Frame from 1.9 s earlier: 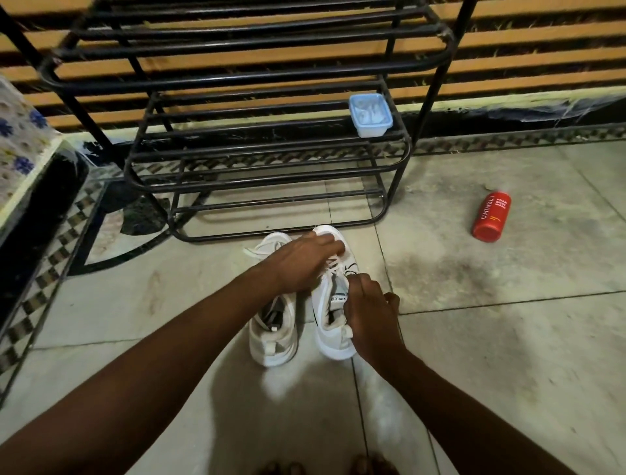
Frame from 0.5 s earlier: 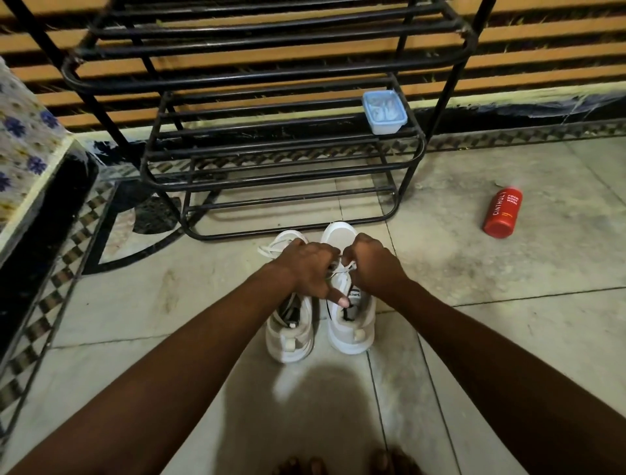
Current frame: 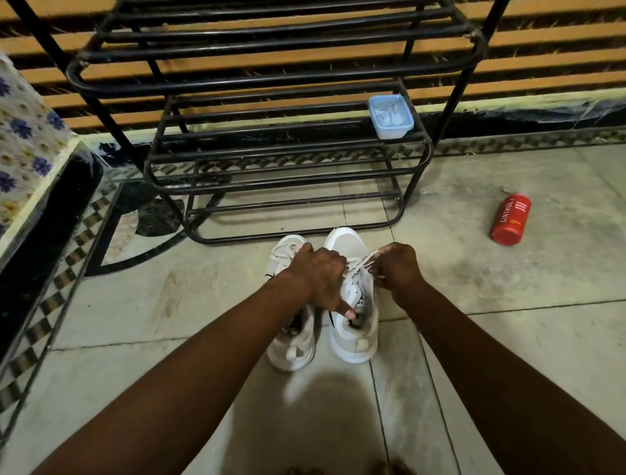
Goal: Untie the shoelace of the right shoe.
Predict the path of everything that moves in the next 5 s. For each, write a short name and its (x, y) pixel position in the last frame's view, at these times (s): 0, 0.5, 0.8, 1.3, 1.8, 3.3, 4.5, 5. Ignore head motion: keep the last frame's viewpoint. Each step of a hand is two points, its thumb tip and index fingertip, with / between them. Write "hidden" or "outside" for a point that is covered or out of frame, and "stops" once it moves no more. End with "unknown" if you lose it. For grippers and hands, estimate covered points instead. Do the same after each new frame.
white shoelace: (360, 266) (364, 261) (362, 267) (362, 271) (375, 266) (382, 266) (377, 279) (369, 275)
left hand: (355, 316)/(341, 267) (358, 313)/(341, 266) (358, 315)/(341, 266) (358, 316)/(341, 269) (358, 316)/(340, 268) (359, 316)/(339, 270) (351, 265)/(347, 255) (358, 270)/(352, 272)
right hand: (373, 264)/(370, 262) (377, 244)/(372, 243) (378, 258)/(380, 269) (377, 279)/(375, 268) (405, 221)/(404, 233) (408, 251)/(423, 260) (369, 304)/(366, 280) (372, 305)/(366, 281)

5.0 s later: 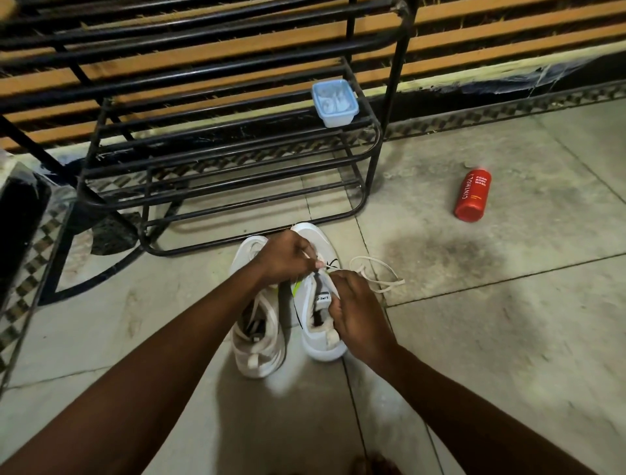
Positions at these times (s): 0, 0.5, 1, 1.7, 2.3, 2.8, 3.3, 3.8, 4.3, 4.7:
white shoelace: (333, 268) (311, 261) (314, 260) (313, 260) (319, 263) (298, 249) (298, 257) (291, 257) (295, 266) (300, 268)
left hand: (321, 265)/(315, 268) (305, 238)/(299, 246) (310, 254)/(308, 251) (304, 258)/(303, 256) (311, 252)/(309, 245) (274, 216)/(279, 213) (282, 238)/(291, 239) (275, 256)/(268, 266) (300, 299)/(295, 248) (313, 303)/(298, 238)
right hand: (336, 299)/(330, 276) (337, 302)/(333, 282) (336, 305)/(332, 282) (336, 307)/(332, 287) (338, 307)/(332, 286) (340, 311)/(333, 289) (338, 311)/(332, 292) (340, 303)/(335, 293) (316, 284)/(311, 267) (314, 265)/(311, 261)

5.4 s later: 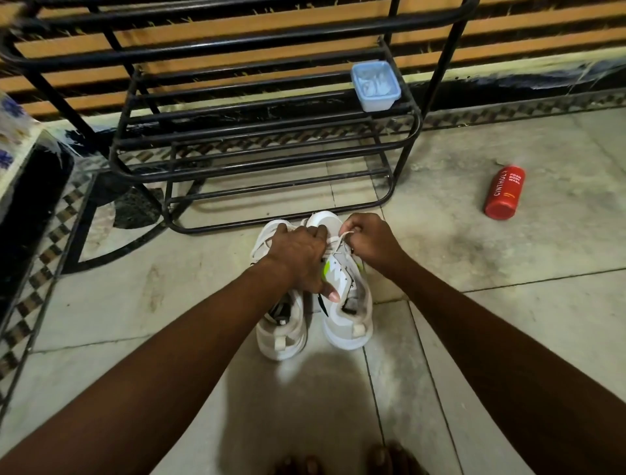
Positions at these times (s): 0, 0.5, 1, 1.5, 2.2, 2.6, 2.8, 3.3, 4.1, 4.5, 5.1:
white shoelace: (338, 241) (342, 239) (361, 230) (349, 243) (356, 239) (369, 235) (352, 241) (356, 239) (371, 232) (368, 252) (332, 249)
left hand: (338, 298)/(322, 229) (337, 298)/(324, 231) (338, 298)/(324, 235) (336, 300)/(324, 239) (339, 299)/(325, 229) (336, 298)/(322, 225) (339, 299)/(325, 222) (337, 298)/(323, 224) (336, 298)/(321, 224) (333, 292)/(322, 228) (313, 242)/(324, 240)
right hand: (351, 239)/(340, 239) (345, 240)/(350, 248) (390, 211)/(389, 210) (369, 244)/(371, 244) (367, 222)/(368, 228) (376, 210)/(377, 220) (364, 219)/(367, 224) (369, 214)/(370, 222) (390, 204)/(410, 211) (372, 263)/(378, 241) (351, 282)/(346, 253)

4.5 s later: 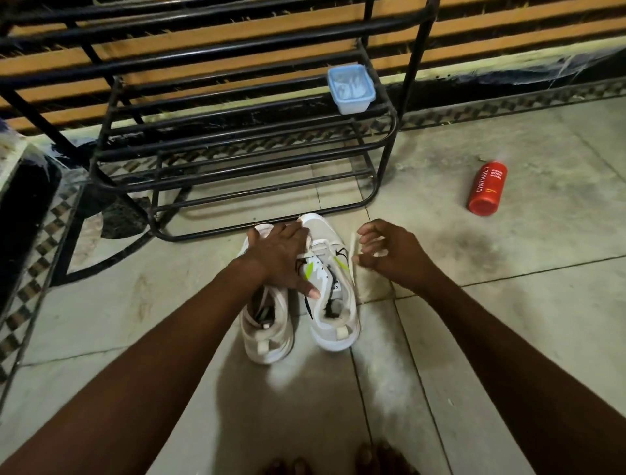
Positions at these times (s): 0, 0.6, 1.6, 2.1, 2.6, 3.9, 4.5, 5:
white shoelace: (350, 253) (316, 251) (314, 257) (311, 257) (302, 241) (305, 251) (302, 248) (314, 249)
left hand: (318, 294)/(306, 231) (297, 245)/(308, 242) (286, 198)/(295, 200) (297, 248)/(295, 246) (252, 160)/(269, 183) (284, 198)/(289, 209) (283, 213)/(290, 224) (307, 231)/(304, 225)
right hand: (354, 263)/(360, 241) (334, 284)/(328, 255) (330, 277)/(326, 259) (327, 276)/(326, 262) (329, 276)/(326, 263) (327, 281)/(325, 268) (327, 278)/(325, 260) (326, 280)/(326, 263)

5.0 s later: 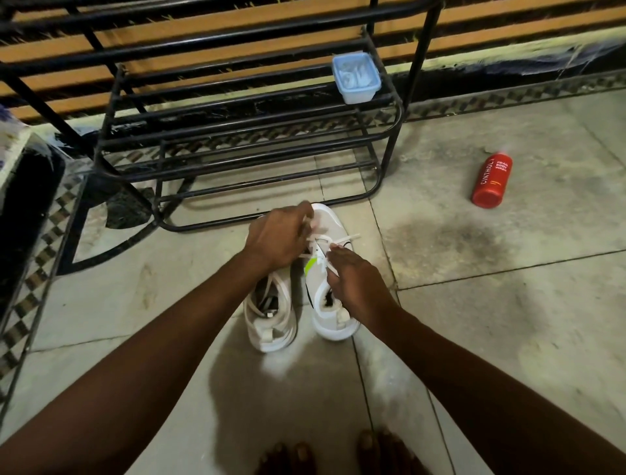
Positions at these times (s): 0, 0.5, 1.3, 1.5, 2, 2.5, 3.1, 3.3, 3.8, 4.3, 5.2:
white shoelace: (318, 240) (304, 231) (314, 237) (316, 239) (306, 241) (293, 240) (301, 251) (303, 229) (352, 210) (415, 255) (427, 285)
left hand: (311, 222)/(308, 216) (291, 211)/(296, 219) (308, 235)/(305, 217) (308, 250)/(309, 229) (301, 242)/(305, 244) (296, 222)/(300, 228) (292, 259)/(298, 256) (302, 224)/(309, 237) (363, 166)/(381, 166) (411, 252)/(424, 246) (422, 259)/(438, 248)
right hand: (329, 271)/(329, 254) (330, 268)/(329, 250) (340, 269)/(340, 245) (341, 267)/(342, 245) (341, 265)/(340, 245) (342, 266)/(340, 248) (339, 267)/(338, 248) (341, 260)/(342, 238) (363, 240)/(366, 234) (441, 243)/(442, 240) (472, 279)/(463, 270)

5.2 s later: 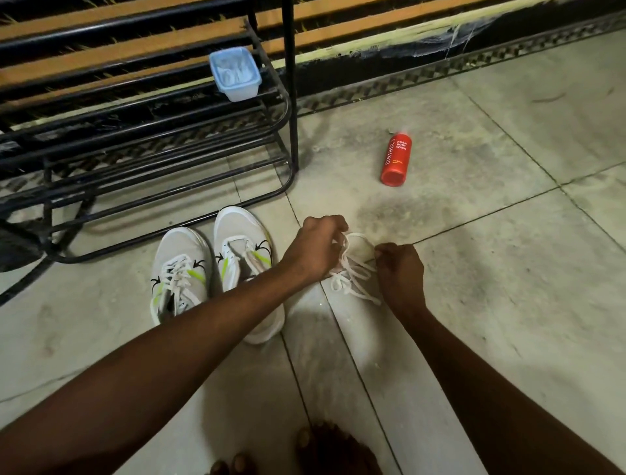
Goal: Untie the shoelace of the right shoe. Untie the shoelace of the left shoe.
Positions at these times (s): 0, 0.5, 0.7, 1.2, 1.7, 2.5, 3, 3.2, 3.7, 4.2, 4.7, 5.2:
white sneaker with neon stripes: (181, 285) (181, 285) (181, 285) (181, 285) (181, 285) (177, 307) (183, 317) (185, 314) (188, 311) stops
white shoelace: (351, 269) (353, 269) (354, 255) (346, 247) (355, 252) stops
white shoelace: (177, 277) (177, 277) (177, 277) (177, 277) (177, 277) (177, 277) (177, 277) (187, 287) (182, 291) (186, 297) (192, 295) (175, 291)
left hand: (334, 246)/(347, 233) (341, 285)/(334, 267) (337, 273)/(341, 260) (293, 262)/(300, 249) (243, 294)/(231, 281) (164, 309)/(156, 295) (159, 322)/(169, 301) (167, 307)/(174, 291) (161, 298)/(159, 300) (162, 285)/(166, 280) (179, 285)/(172, 284) (146, 265)/(150, 272)
right hand: (384, 257)/(377, 250) (369, 288)/(365, 270) (377, 269)/(370, 262) (337, 271)/(336, 253) (263, 287)/(265, 270) (238, 289)/(232, 273) (187, 323)/(191, 303) (192, 319)/(194, 297) (205, 311)/(208, 306) (206, 311)/(203, 295) (207, 310)/(198, 284) (213, 316)/(201, 284)

